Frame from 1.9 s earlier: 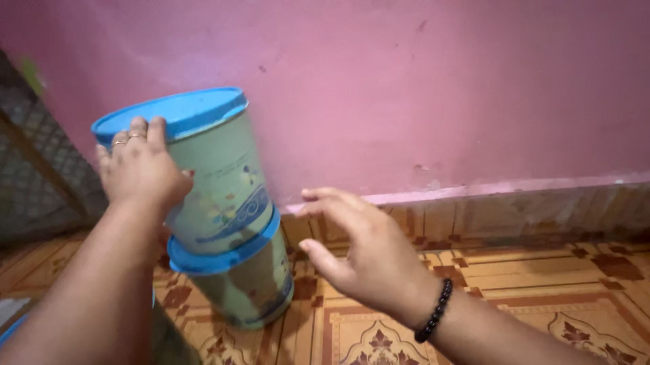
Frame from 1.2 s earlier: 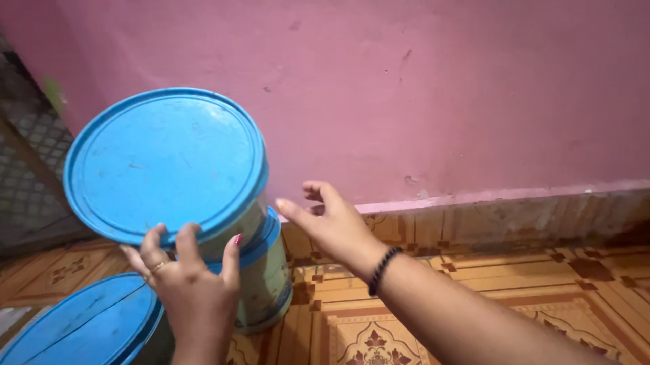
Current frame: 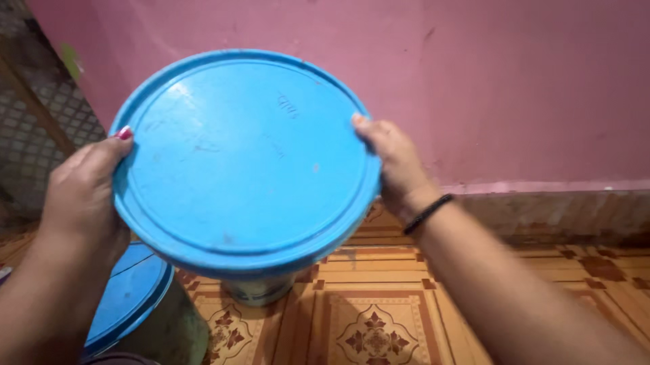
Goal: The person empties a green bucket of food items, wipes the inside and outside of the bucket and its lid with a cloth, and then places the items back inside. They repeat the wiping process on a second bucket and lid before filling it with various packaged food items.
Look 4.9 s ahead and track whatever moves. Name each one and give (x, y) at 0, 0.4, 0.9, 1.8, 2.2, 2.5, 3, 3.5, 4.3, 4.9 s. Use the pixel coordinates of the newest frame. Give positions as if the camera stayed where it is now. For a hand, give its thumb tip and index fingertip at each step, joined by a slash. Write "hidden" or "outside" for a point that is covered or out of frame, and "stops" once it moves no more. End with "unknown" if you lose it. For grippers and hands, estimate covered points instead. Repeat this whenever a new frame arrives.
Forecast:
light green plastic bucket: (266, 276) (388, 327) outside outside outside outside outside outside (434, 305) (430, 309)
round blue bucket lid: (245, 162) (381, 232) (429, 287) (437, 301) (427, 306) (426, 306) (429, 306) (427, 287) (581, 205) (542, 321)
left hand: (122, 141)/(140, 145) (292, 215)/(299, 225) (360, 286)/(359, 300) outside/(352, 311) outside/(354, 304) outside/(353, 305) outside/(352, 307) outside/(358, 300) (422, 361)/(363, 301) (376, 322)/(341, 302)
right hand: (361, 119)/(355, 136) (446, 190)/(440, 208) (484, 255)/(482, 261) (465, 255)/(471, 265) (458, 237)/(474, 261) (456, 238)/(473, 260) (459, 236)/(479, 255) (470, 228)/(479, 243) (640, 210)/(649, 200) (494, 331)/(498, 328)

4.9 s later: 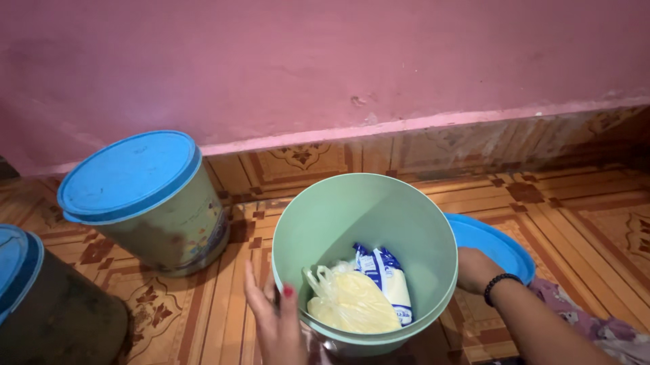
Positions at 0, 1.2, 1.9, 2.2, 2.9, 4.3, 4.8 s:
round blue bucket lid: (487, 251) (452, 283) stops
clear bag of yellow flour: (353, 301) (353, 301) (319, 273) (324, 270) (306, 274) (470, 257) (446, 265)
blue and white food packet: (386, 278) (386, 278) (386, 278) (386, 278) (386, 278) (386, 278) (340, 242)
left hand: (295, 285)/(263, 262) (304, 313)/(278, 250) (306, 306)/(273, 243) (309, 304)/(275, 245) (302, 311)/(272, 249) (298, 312)/(270, 256) (302, 309)/(274, 254)
right hand: (440, 265)/(444, 261) (368, 253)/(365, 219) (315, 247)/(314, 241) (331, 244)/(318, 227) (313, 251)/(329, 253) (499, 223)/(509, 214) (323, 282)/(315, 252)

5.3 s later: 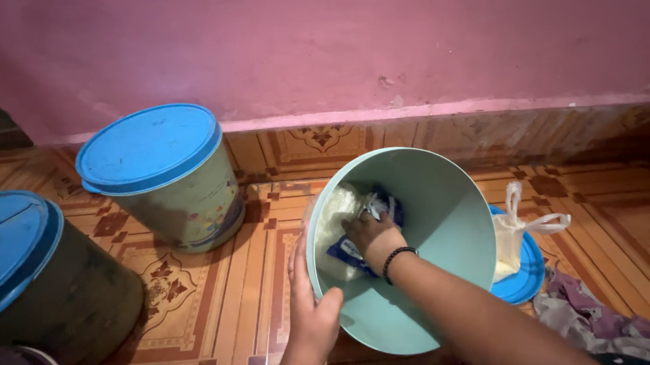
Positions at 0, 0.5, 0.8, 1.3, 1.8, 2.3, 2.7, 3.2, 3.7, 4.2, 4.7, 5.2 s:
light green plastic bucket: (400, 249) (400, 251) (380, 237) (374, 236) (379, 239) (401, 253) (405, 247) (410, 249) (415, 250) (375, 234) (358, 224) (373, 229)
blue and white food packet: (368, 231) (372, 256) (419, 227) (600, 204) (537, 237) stops
clear bag of white grains: (336, 223) (336, 223) (336, 223) (336, 223) (336, 223) (336, 223) (351, 229) (359, 231) (397, 265) (594, 252) (624, 231) (579, 246)
left hand: (334, 291)/(310, 227) (332, 294)/(308, 229) (327, 285)/(299, 231) (319, 287)/(287, 229) (320, 291)/(288, 232) (333, 295)/(306, 235) (338, 300)/(316, 233) (342, 299)/(319, 235) (346, 299)/(324, 236) (321, 283)/(276, 238) (313, 286)/(293, 234) (318, 288)/(301, 233)
right hand: (367, 247)/(346, 221) (368, 255)/(362, 246) (414, 237)/(425, 211) (580, 191)/(613, 196) (536, 200)/(540, 201) (361, 267)/(354, 244) (367, 252)/(362, 213) (355, 251)/(363, 252) (389, 212)/(384, 227) (641, 195)/(636, 192) outside (587, 233)/(619, 221)

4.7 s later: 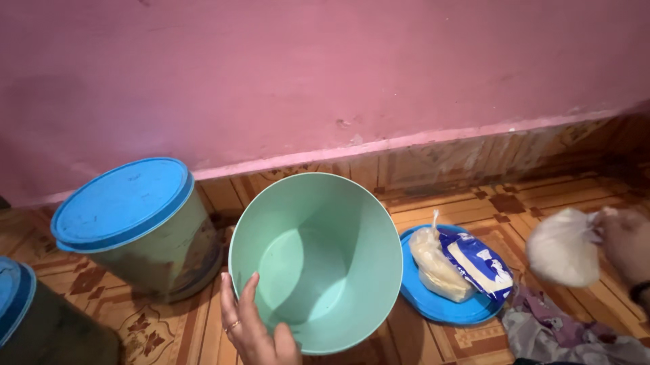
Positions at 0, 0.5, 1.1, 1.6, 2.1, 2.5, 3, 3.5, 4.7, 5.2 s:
light green plastic bucket: (316, 264) (332, 267) (330, 264) (329, 264) (328, 263) (324, 266) (342, 269) (315, 245) (415, 299) (410, 308)
round blue bucket lid: (447, 289) (447, 289) (458, 273) (468, 241) (502, 259) stops
clear bag of white grains: (565, 248) (531, 265) (577, 276) stops
grey and mauve patterned cloth: (564, 333) (564, 333) (564, 333) (564, 333) (527, 312) (512, 312) (538, 127) (482, 209) (366, 327) (356, 297)
left hand: (277, 327)/(255, 278) (283, 329)/(264, 276) (279, 330)/(261, 276) (279, 330)/(259, 276) (279, 327)/(262, 275) (276, 329)/(260, 277) (282, 324)/(263, 265) (282, 292)/(264, 233) (334, 270)/(353, 216) (329, 287)/(342, 233)
right hand: (605, 213)/(590, 225) (539, 251)/(564, 238) (423, 316)/(416, 306) (460, 294)/(446, 275) (533, 287)/(536, 276) (528, 285)/(533, 287) (613, 54)/(574, 82) outside/(565, 47) (315, 310)/(306, 301) (317, 299)/(315, 271)

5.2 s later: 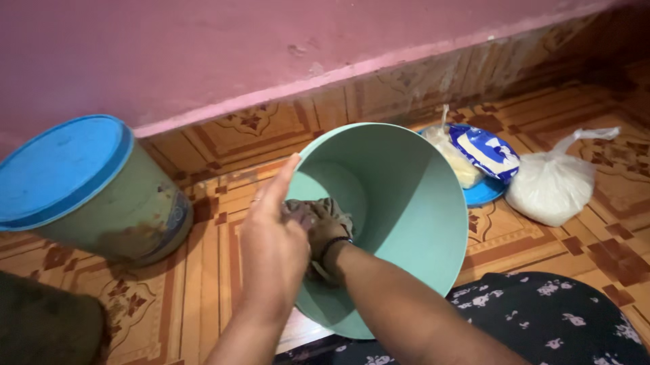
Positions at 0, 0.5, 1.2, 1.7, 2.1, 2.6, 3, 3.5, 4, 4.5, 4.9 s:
light green plastic bucket: (378, 231) (376, 239) (343, 231) (344, 222) (360, 218) (362, 209) (371, 213) (376, 206) (372, 219) (371, 216) (286, 185)
grey and mauve patterned cloth: (320, 228) (322, 237) (316, 212) (351, 190) (319, 234) (312, 180) (319, 183) (343, 178) (307, 203) (319, 229) (333, 130)
left hand: (288, 221)/(294, 160) (276, 227)/(295, 163) (258, 212)/(260, 168) (257, 218)/(257, 168) (273, 215)/(279, 155) (343, 244)/(344, 192) (314, 296)/(309, 285) (340, 288)/(332, 285) (326, 304)/(321, 300) (339, 299)/(330, 298) (328, 271)/(305, 264)
right hand: (297, 240)/(292, 214) (321, 242)/(330, 216) (285, 234)/(281, 207) (328, 197)/(337, 164) (307, 229)/(322, 225) (301, 226)/(291, 195) (309, 222)/(291, 197) (342, 203)/(348, 190) (298, 226)/(294, 209) (330, 265)/(324, 255) (336, 116)/(336, 124)

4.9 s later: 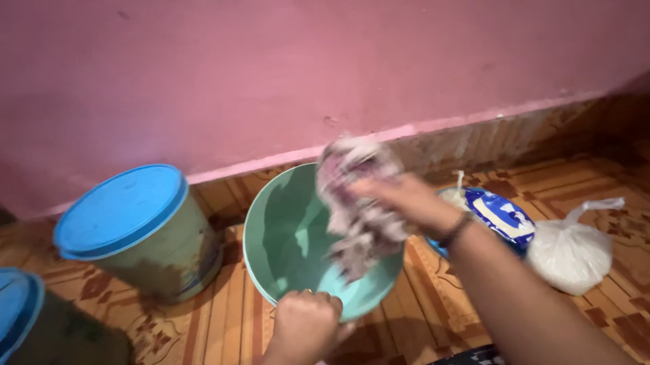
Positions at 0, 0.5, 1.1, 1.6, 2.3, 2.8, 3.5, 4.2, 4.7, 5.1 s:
light green plastic bucket: (315, 243) (306, 250) (326, 269) (330, 287) (321, 280) (339, 267) (329, 280) (326, 288) (332, 280) (333, 278)
grey and mauve patterned cloth: (361, 203) (469, 195) (473, 196) (317, 243) (342, 263) (334, 272) (365, 263) (380, 266) (341, 283) (349, 270)
left hand: (349, 327)/(328, 319) (277, 245)/(272, 269) (235, 298)/(261, 286) (263, 288)/(285, 283) (293, 282)/(262, 259) (294, 282)/(289, 262) (294, 274)/(287, 253) (290, 280)/(292, 263) (288, 259)/(268, 237) (303, 277)/(287, 250)
right hand: (363, 190)/(361, 194) (461, 190)/(477, 171) (473, 187)/(496, 166) (320, 280)/(328, 241) (361, 247)/(356, 228) (306, 297)/(301, 260) (350, 263)/(350, 231) (368, 238)/(380, 217) (321, 281)/(319, 250) (308, 291)/(306, 254)

